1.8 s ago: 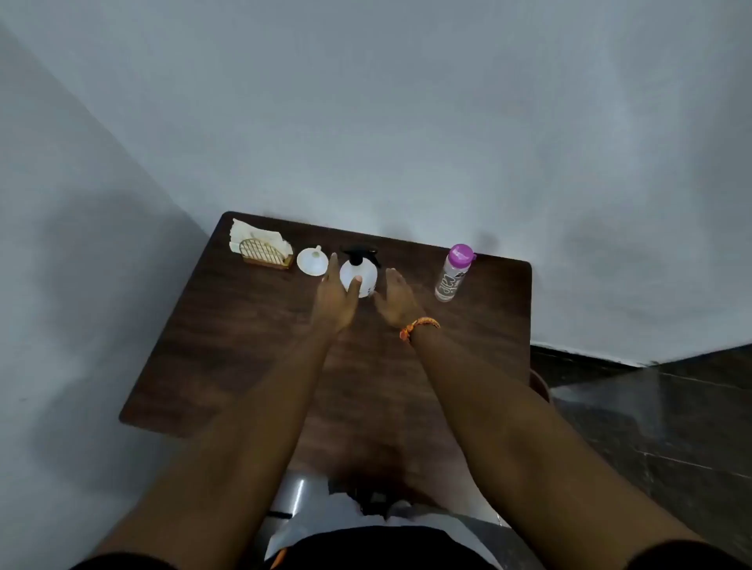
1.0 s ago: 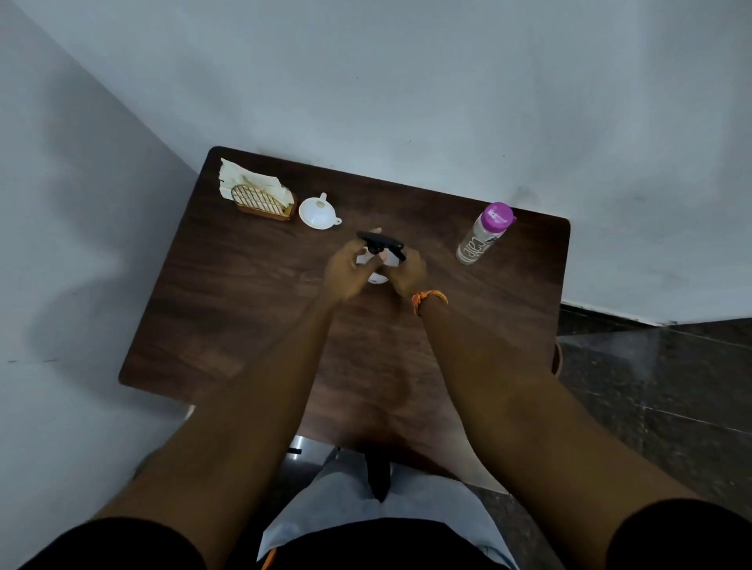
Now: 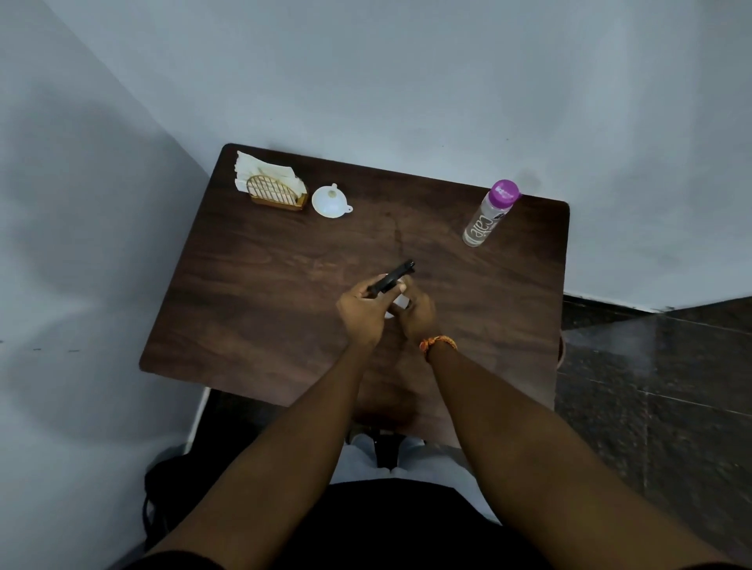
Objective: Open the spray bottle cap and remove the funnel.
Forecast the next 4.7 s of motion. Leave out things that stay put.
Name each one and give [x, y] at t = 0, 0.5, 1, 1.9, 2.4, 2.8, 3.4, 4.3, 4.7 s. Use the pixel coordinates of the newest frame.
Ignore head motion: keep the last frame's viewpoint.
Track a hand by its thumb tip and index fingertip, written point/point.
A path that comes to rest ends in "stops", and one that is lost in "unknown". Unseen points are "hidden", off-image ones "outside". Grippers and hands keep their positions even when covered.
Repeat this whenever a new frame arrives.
black trigger spray cap with tube: [389, 280] [386, 284] [383, 287] [358, 250] [305, 274] [366, 331] [374, 328] stops
white plastic funnel: [330, 201] [330, 201] [330, 201] [330, 201] [330, 201] [330, 201] [330, 201] [330, 201] [341, 219]
left hand: [403, 287]/[388, 282] [388, 306]/[381, 289] [385, 315]/[382, 293] [376, 278]/[364, 259] [326, 294]/[320, 286] [380, 353]/[376, 350] [368, 358]/[369, 360] [315, 210]/[314, 207] [322, 211]/[324, 211]
right hand: [381, 298]/[390, 282] [388, 304]/[387, 287] [380, 306]/[384, 290] [377, 318]/[391, 295] [381, 318]/[392, 296] [397, 311]/[411, 290] [401, 318]/[410, 286] [342, 209]/[356, 194] [350, 209]/[348, 212]

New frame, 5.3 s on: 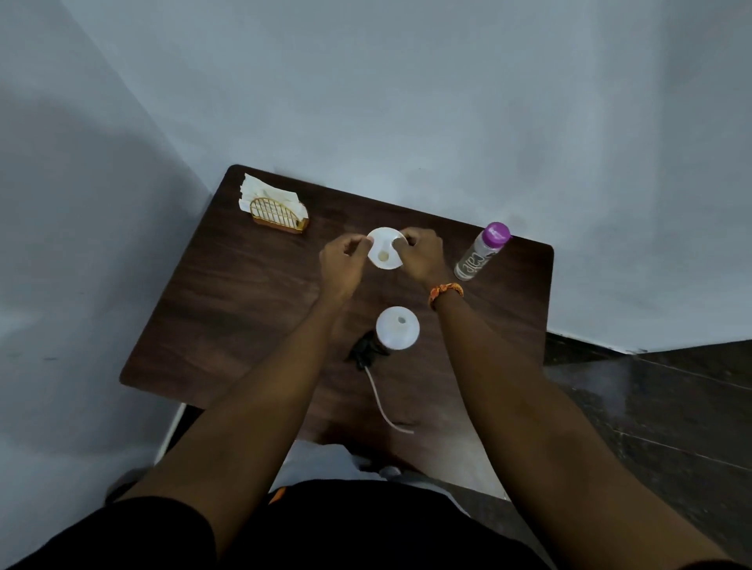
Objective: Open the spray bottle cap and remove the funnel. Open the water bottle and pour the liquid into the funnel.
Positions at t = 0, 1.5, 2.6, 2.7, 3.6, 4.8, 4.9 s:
white plastic funnel: [384, 248] [412, 316] stops
clear printed water bottle: [475, 259] [475, 259] [472, 266] [471, 268] [472, 290] [475, 299] [474, 298]
purple bottle cap: [496, 235] [496, 235] [494, 241] [493, 241] [494, 268] [499, 278] [496, 278]
left hand: [367, 242]/[370, 243] [411, 267]/[407, 281] [499, 257]/[493, 236] [503, 258]/[488, 239] [495, 292]/[499, 249] [497, 302]/[510, 251] [496, 303]/[502, 265]
right hand: [398, 243]/[390, 247] [459, 279]/[452, 290] [475, 261]/[489, 246] [477, 262]/[487, 247] [484, 283]/[492, 272] [479, 296]/[492, 283] [480, 296]/[493, 282]

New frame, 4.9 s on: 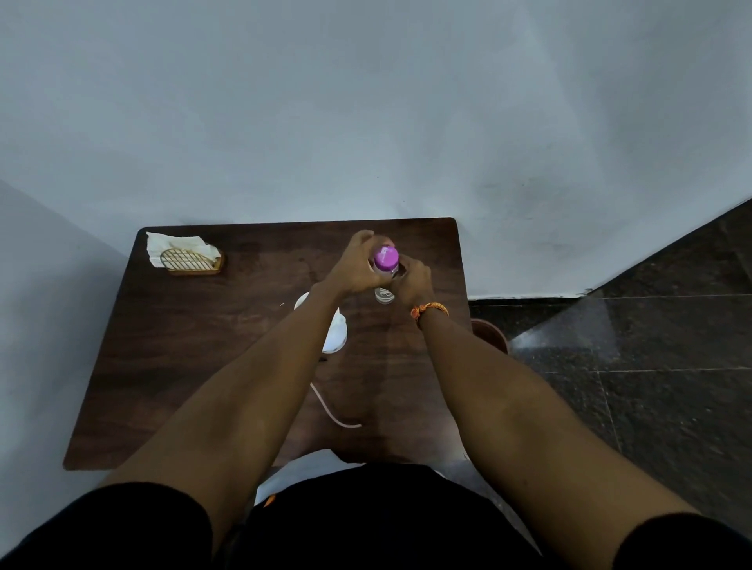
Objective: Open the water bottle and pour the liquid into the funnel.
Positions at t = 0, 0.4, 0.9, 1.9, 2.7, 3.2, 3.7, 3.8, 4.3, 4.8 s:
clear printed water bottle: [384, 283] [385, 282] [384, 283] [359, 266] [356, 276] [355, 310] [369, 330] [372, 333] stops
purple bottle cap: [385, 257] [389, 253] [386, 250] [318, 286] [311, 287] stops
left hand: [392, 280]/[387, 245] [394, 278]/[378, 241] [389, 264]/[388, 239] [317, 300]/[317, 281] [292, 287]/[297, 286] [297, 301]/[293, 292] [299, 309]/[305, 300] [297, 310]/[304, 301] [297, 310]/[304, 307] [298, 309]/[310, 315]
right hand: [377, 278]/[388, 262] [380, 278]/[388, 269] [378, 279]/[384, 265] [352, 282]/[366, 259] [349, 295]/[355, 271] [349, 323]/[356, 296] [358, 343]/[365, 318] [357, 346]/[366, 320] [359, 345]/[366, 317] [366, 346]/[373, 321]

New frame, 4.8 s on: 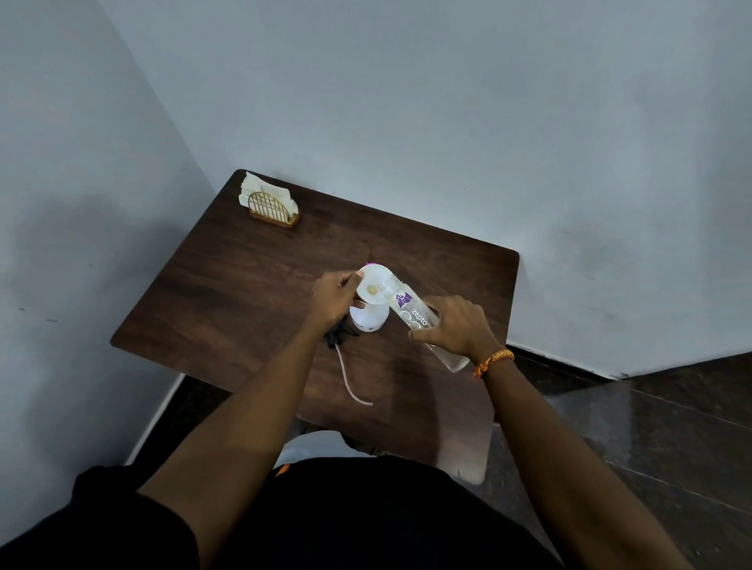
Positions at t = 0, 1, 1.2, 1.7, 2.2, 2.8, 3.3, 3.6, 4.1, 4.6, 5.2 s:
clear printed water bottle: [424, 322] [428, 319] [429, 319] [429, 319] [428, 319] [427, 319] [417, 312] [428, 293] [421, 264] [403, 262] [400, 269]
purple bottle cap: [371, 263] [371, 263] [371, 263] [371, 263] [371, 263] [371, 263] [371, 263] [371, 263] [371, 263] [372, 267] [406, 239]
left hand: [360, 274]/[368, 285] [362, 272]/[369, 283] [362, 272]/[369, 283] [362, 272]/[369, 281] [361, 274]/[368, 282] [361, 273]/[368, 280] [362, 269]/[368, 283] [345, 242]/[359, 264] [367, 267]/[371, 256] [370, 264]/[370, 255] [404, 249]/[413, 228]
right hand: [410, 328]/[422, 310] [414, 324]/[426, 306] [415, 324]/[426, 305] [416, 323]/[428, 304] [415, 324]/[426, 307] [412, 326]/[423, 304] [404, 322]/[418, 304] [416, 306]/[426, 284] [408, 274]/[420, 253] [394, 272]/[405, 257] [393, 271]/[399, 262]

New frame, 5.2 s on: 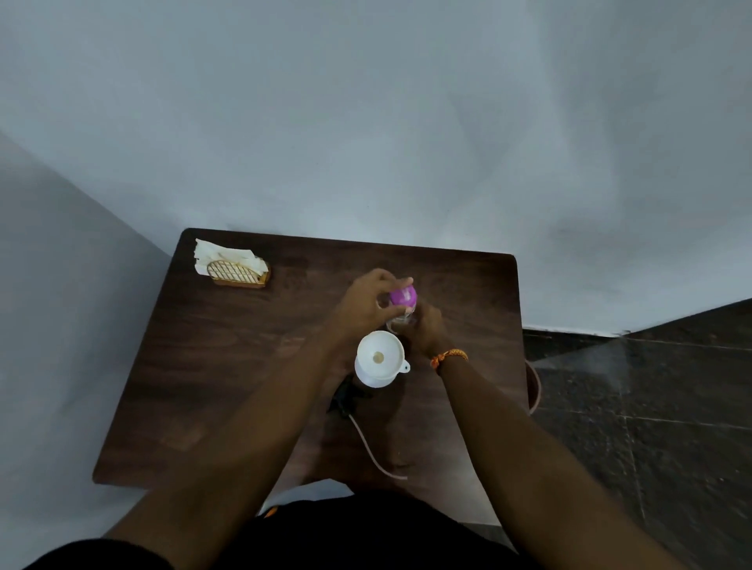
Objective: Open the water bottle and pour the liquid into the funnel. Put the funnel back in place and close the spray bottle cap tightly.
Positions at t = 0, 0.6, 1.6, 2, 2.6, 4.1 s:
clear printed water bottle: [401, 321] [399, 318] [399, 314] [399, 316] [399, 316] [422, 285]
purple bottle cap: [403, 296] [405, 296] [407, 293] [404, 296] [407, 293] [432, 258]
left hand: [404, 309]/[409, 281] [412, 304]/[399, 281] [409, 315]/[425, 301] [390, 291]/[390, 271] [411, 311]/[417, 277] [424, 262]/[414, 229]
right hand: [395, 326]/[398, 312] [398, 327]/[401, 317] [394, 324]/[400, 302] [395, 329]/[402, 308] [395, 322]/[405, 302] [413, 303]/[436, 272]

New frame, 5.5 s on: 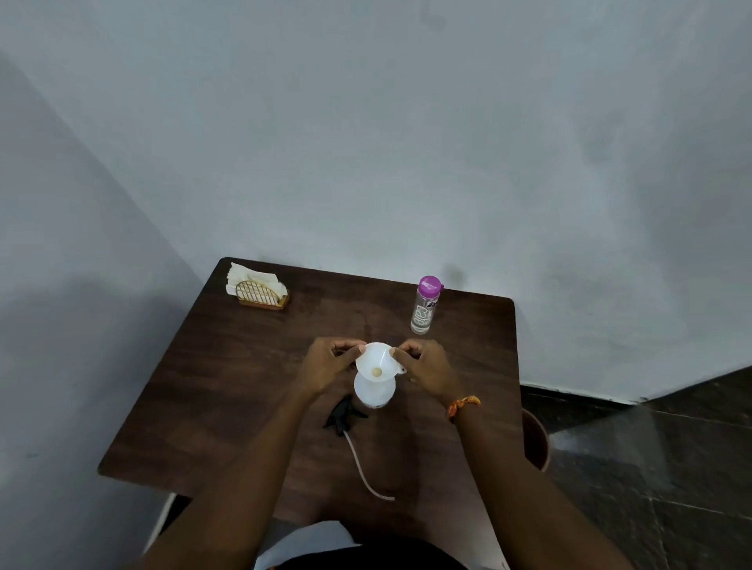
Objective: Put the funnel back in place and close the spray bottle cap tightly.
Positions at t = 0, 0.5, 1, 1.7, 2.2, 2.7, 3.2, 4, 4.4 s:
black trigger spray cap with tube: [342, 415] [342, 415] [342, 415] [342, 415] [342, 415] [342, 415] [342, 415] [345, 422] [312, 358]
white plastic funnel: [377, 363] [373, 353] [321, 296] [301, 291] [301, 293] stops
left hand: [363, 349]/[366, 344] [358, 338]/[360, 333] [306, 285]/[311, 277] [288, 283]/[293, 279] [293, 290]/[297, 279] [296, 291]/[304, 276] [340, 396]/[329, 400] [352, 432]/[331, 431] [322, 368]/[310, 366]
right hand: [393, 352]/[394, 360] [387, 340]/[386, 346] [333, 283]/[333, 285] [310, 285]/[310, 284] [307, 293]/[313, 286] [324, 296]/[332, 282] [344, 322]/[345, 318] [362, 363]/[358, 362] [346, 366]/[344, 365]

